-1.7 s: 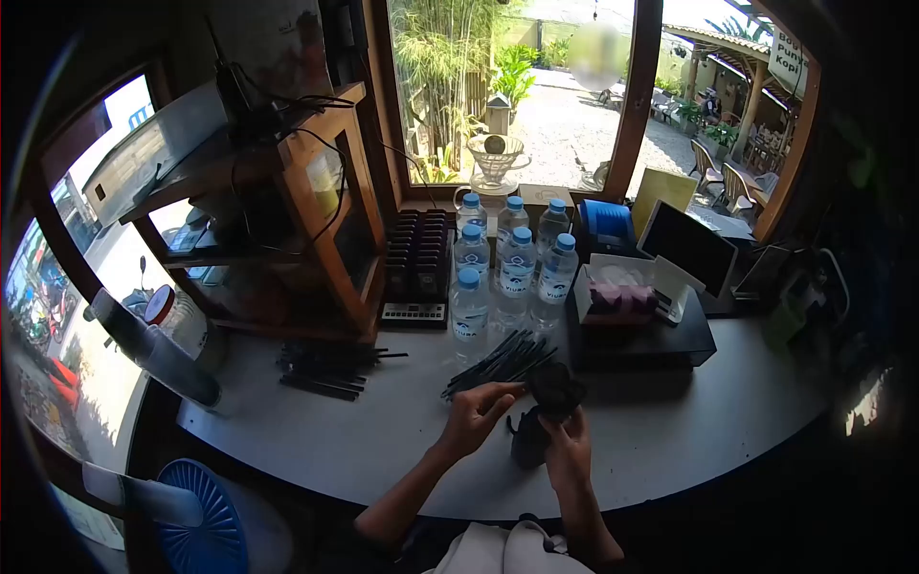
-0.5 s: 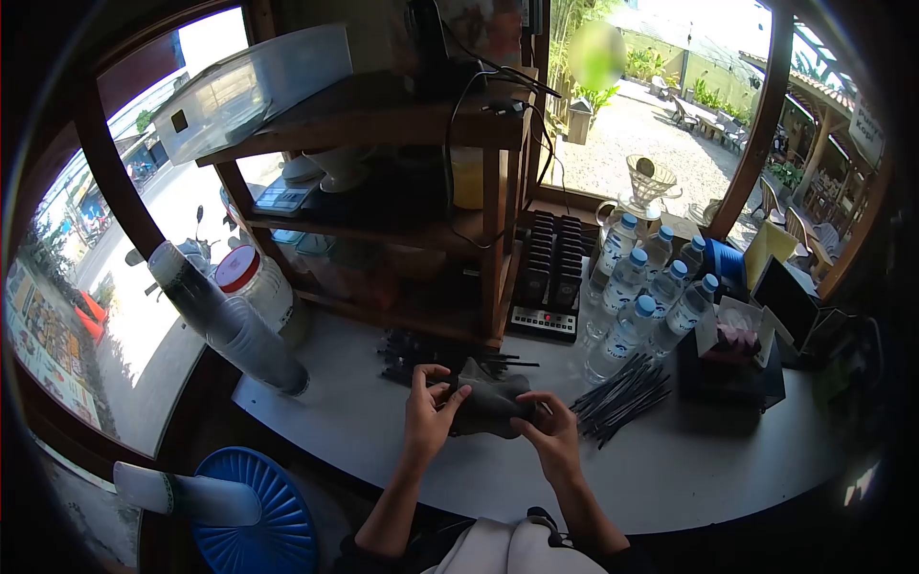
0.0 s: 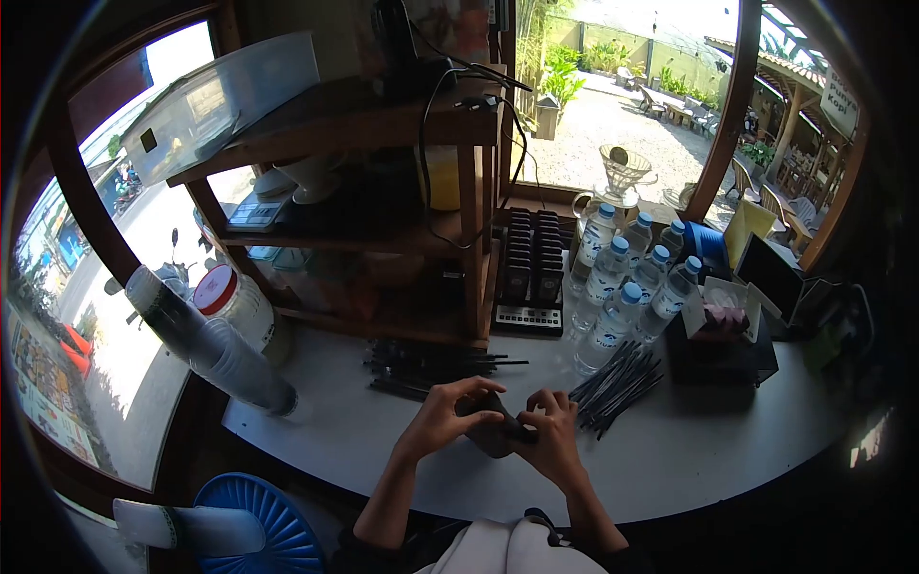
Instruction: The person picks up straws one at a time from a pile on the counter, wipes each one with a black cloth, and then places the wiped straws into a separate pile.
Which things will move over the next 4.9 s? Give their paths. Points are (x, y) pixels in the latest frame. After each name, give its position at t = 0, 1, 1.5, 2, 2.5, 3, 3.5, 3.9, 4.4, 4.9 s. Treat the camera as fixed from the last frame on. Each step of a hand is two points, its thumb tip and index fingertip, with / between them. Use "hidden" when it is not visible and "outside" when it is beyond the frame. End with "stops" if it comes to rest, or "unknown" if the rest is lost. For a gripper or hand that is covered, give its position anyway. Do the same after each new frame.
black cloth: (491, 425) (618, 422) (613, 454) (684, 410) (708, 412) (701, 409) (650, 457) (656, 453) (640, 430) (637, 421)
black straw: hidden (582, 376) (603, 362) (672, 348) (677, 431) (639, 387) (636, 390) (647, 440) (621, 411) hidden
left hand: (496, 412)/(499, 389) (589, 407)/(589, 388) (612, 381)/(608, 363) (657, 394)/(663, 399) (663, 444)/(658, 453) (653, 416)/(650, 418) (634, 400)/(635, 391) (643, 416)/(662, 406) (625, 407)/(642, 391) (633, 402)/(653, 376)
right hand: (516, 430)/(523, 411) (619, 447)/(619, 426) (615, 448)/(625, 421) (704, 406)/(697, 385) (735, 377)/(716, 375) (729, 405)/(702, 367) (651, 451)/(652, 435) (651, 452)/(638, 439) (638, 417)/(628, 409) (635, 402)/(631, 393)

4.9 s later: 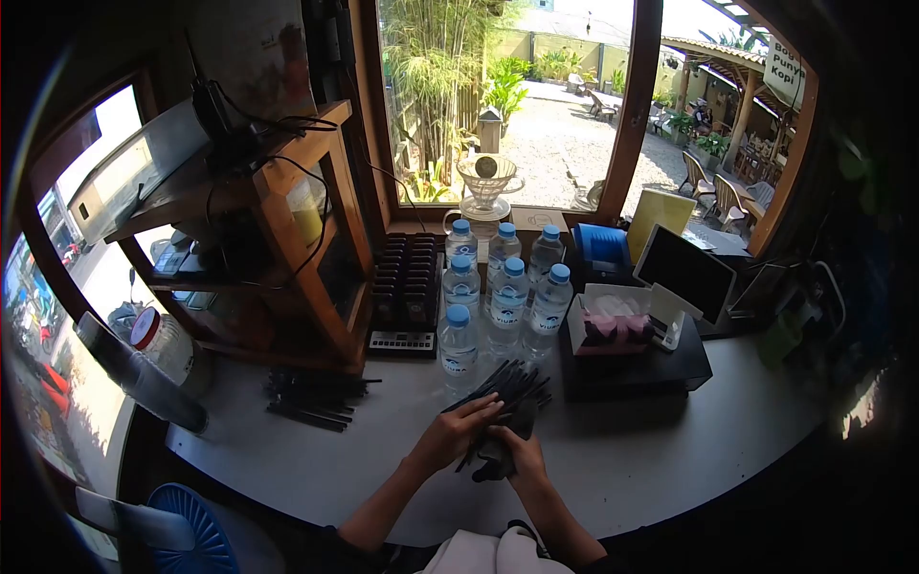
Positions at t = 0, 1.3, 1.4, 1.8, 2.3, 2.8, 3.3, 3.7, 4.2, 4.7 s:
black cloth: (501, 448) (444, 466) (427, 464) (395, 460) (413, 436) (407, 468) (458, 483) (527, 455) (542, 436) (496, 464)
black straw: hidden hidden hidden hidden (356, 416) (398, 436) (433, 421) (478, 430) (508, 464) (472, 412)
left hand: (484, 429)/(500, 402) (318, 404)/(316, 395) (315, 403)/(314, 391) (319, 387)/(319, 380) (337, 421)/(340, 411) (400, 459)/(403, 441) (441, 447)/(451, 444) (464, 457)/(477, 468) (495, 476)/(491, 492) (484, 441)/(488, 429)
right hand: (494, 428)/(496, 417) (434, 447)/(443, 440) (416, 448)/(424, 441) (386, 443)/(396, 439) (394, 436)/(410, 411) (392, 464)/(400, 441) (447, 476)/(442, 462) (543, 435)/(525, 432) (594, 385)/(567, 408) (475, 459)/(475, 437)

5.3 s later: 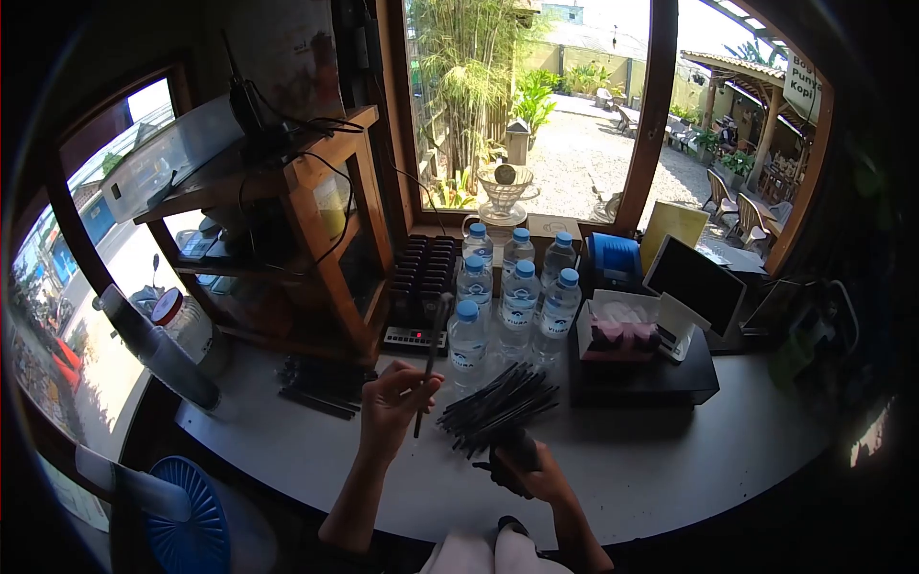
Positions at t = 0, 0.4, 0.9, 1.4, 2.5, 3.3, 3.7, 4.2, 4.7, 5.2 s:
black cloth: (513, 461) (532, 467) (461, 465) (404, 453) (398, 460) (492, 471) (569, 432) (475, 466) (525, 453) (535, 445)
black straw: hidden hidden hidden hidden (356, 389) (443, 523) (451, 457) (448, 419) (446, 402) (482, 412)
left hand: (434, 381)/(439, 377) (501, 410)/(490, 387) (357, 395)/(353, 386) (339, 386)/(339, 376) (372, 416)/(374, 409) (469, 501)/(471, 508) (456, 467)/(462, 462) (462, 444)/(464, 434) (445, 408)/(447, 403) (448, 419)/(452, 412)
right hand: (498, 454)/(497, 443) (518, 458)/(515, 459) (447, 455)/(450, 455) (391, 440)/(397, 441) (386, 453)/(387, 445) (522, 410)/(506, 450) (593, 419)/(583, 397) (461, 457)/(463, 446) (513, 444)/(509, 421) (528, 432)/(528, 403)

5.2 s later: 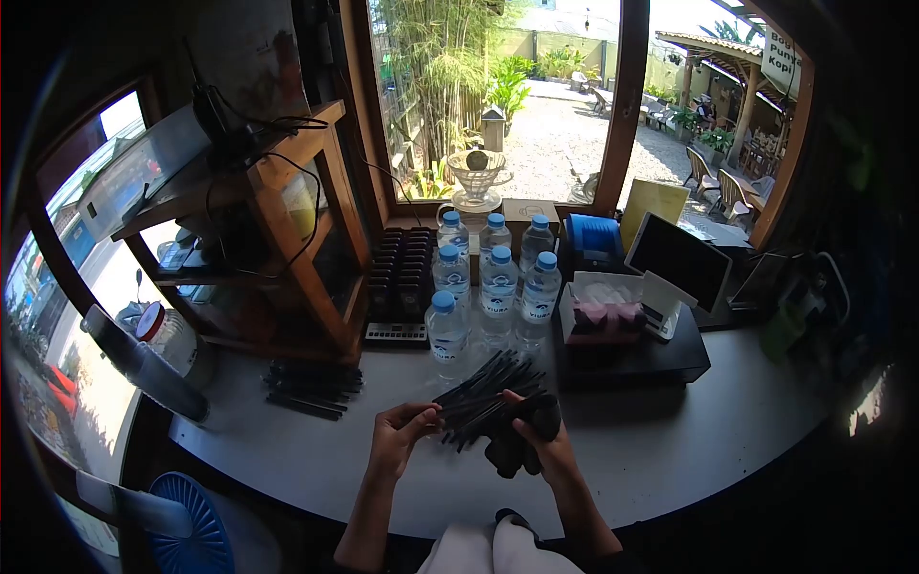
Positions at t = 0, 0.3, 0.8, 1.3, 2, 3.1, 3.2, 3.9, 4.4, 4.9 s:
black cloth: (523, 435) (508, 435) (499, 458) (449, 436) (423, 412) (361, 446) (362, 451) (369, 425) (399, 415) (395, 453)
black straw: hidden hidden hidden hidden (282, 378) (302, 383) (286, 375) (345, 445) (369, 445) (356, 423)
left hand: (432, 414)/(436, 406) (466, 421)/(465, 413) (449, 417)/(447, 410) (314, 402)/(315, 391) (295, 387)/(295, 378) (326, 420)/(336, 418) (312, 410)/(322, 409) (358, 454)/(364, 464) (357, 453)/(366, 459) (340, 429)/(339, 421)
right hand: (514, 423)/(512, 392) (502, 420)/(507, 389) (496, 444)/(490, 426) (460, 416)/(462, 403) (440, 400)/(454, 390) (349, 445)/(349, 429) (350, 447)/(351, 433) (376, 392)/(373, 404) (442, 377)/(417, 389) (396, 465)/(384, 431)

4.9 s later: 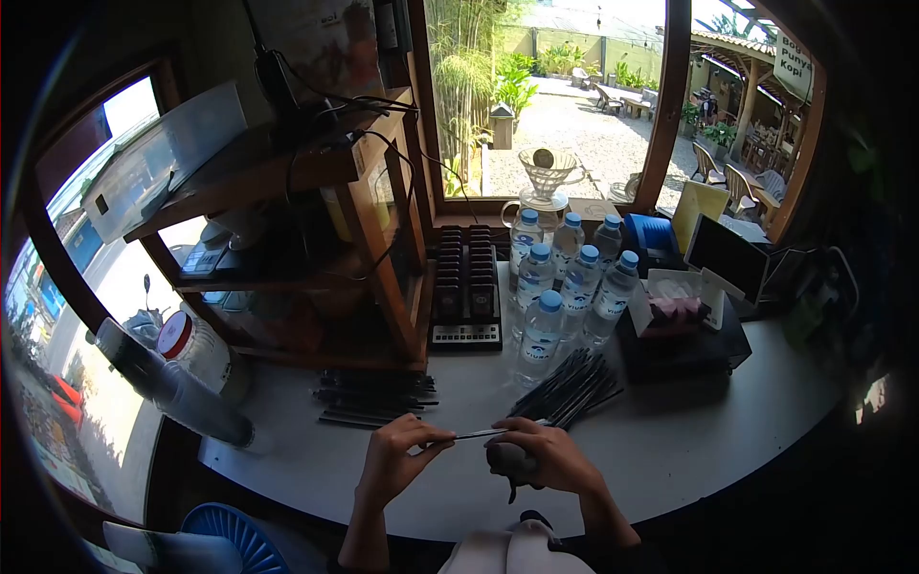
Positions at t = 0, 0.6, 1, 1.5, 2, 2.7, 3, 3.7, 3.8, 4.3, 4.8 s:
black cloth: (510, 461) (531, 468) (552, 432) (548, 430) (487, 465) (399, 464) (414, 459) (455, 451) (471, 402) (409, 418) (407, 429)
black straw: (467, 436) (526, 398) hidden hidden hidden hidden hidden hidden hidden hidden hidden
black straw: hidden hidden hidden hidden (365, 425) (352, 421) (371, 410) (329, 432) (343, 433) (393, 495) (388, 465)
left hand: (450, 444)/(450, 436) (525, 416)/(523, 392) (510, 419)/(512, 406) (411, 427)/(407, 414) (385, 435)/(386, 430) (358, 436)/(347, 419) (376, 433)/(388, 426) (315, 424)/(329, 420) (331, 423)/(351, 422) (394, 454)/(411, 465) (393, 461)/(402, 482)
right hand: (510, 472)/(497, 440) (513, 479)/(512, 459) (536, 428)/(552, 401) (530, 431)/(560, 385) (467, 473)/(471, 445) (386, 471)/(383, 460) (397, 464)/(394, 450) (438, 450)/(440, 442) (459, 420)/(456, 397) (399, 420)/(385, 395) (399, 394)/(399, 412)

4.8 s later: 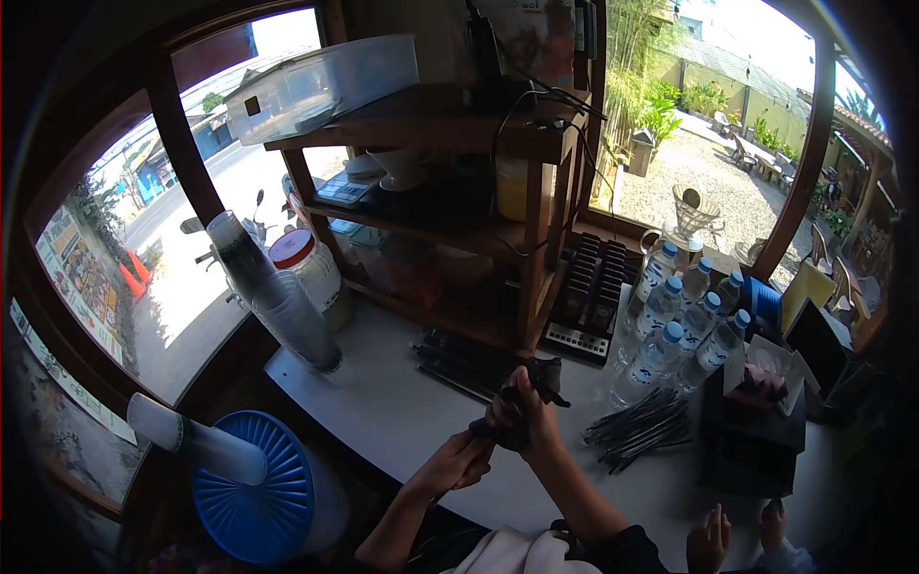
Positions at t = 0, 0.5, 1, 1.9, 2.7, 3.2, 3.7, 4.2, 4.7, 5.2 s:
black cloth: (518, 406) (473, 400) (432, 443) (431, 448) (457, 424) (453, 421) (471, 408) (467, 391) (429, 405) (399, 415)
black straw: (485, 435) (410, 410) (370, 393) (350, 408) (448, 438) (499, 449) stops
black straw: hidden hidden hidden hidden hidden hidden (440, 399) (417, 392) (399, 434) (354, 388)
left hand: (486, 433)/(485, 455) (398, 403)/(419, 416) (370, 402)/(390, 406) (348, 411)/(355, 404) (486, 443)/(477, 431) (441, 405)/(448, 386) (445, 401)/(453, 391) (409, 408)/(415, 410) (408, 439)/(415, 440) (357, 400)/(366, 398)
right hand: (526, 371)/(515, 389) (467, 394)/(471, 377) (409, 457)/(416, 447) (420, 444)/(421, 441) (439, 422)/(445, 413) (436, 419)/(441, 406) (458, 401)/(462, 393) (471, 381)/(468, 381) (435, 348)/(431, 371) (386, 406)/(390, 405)

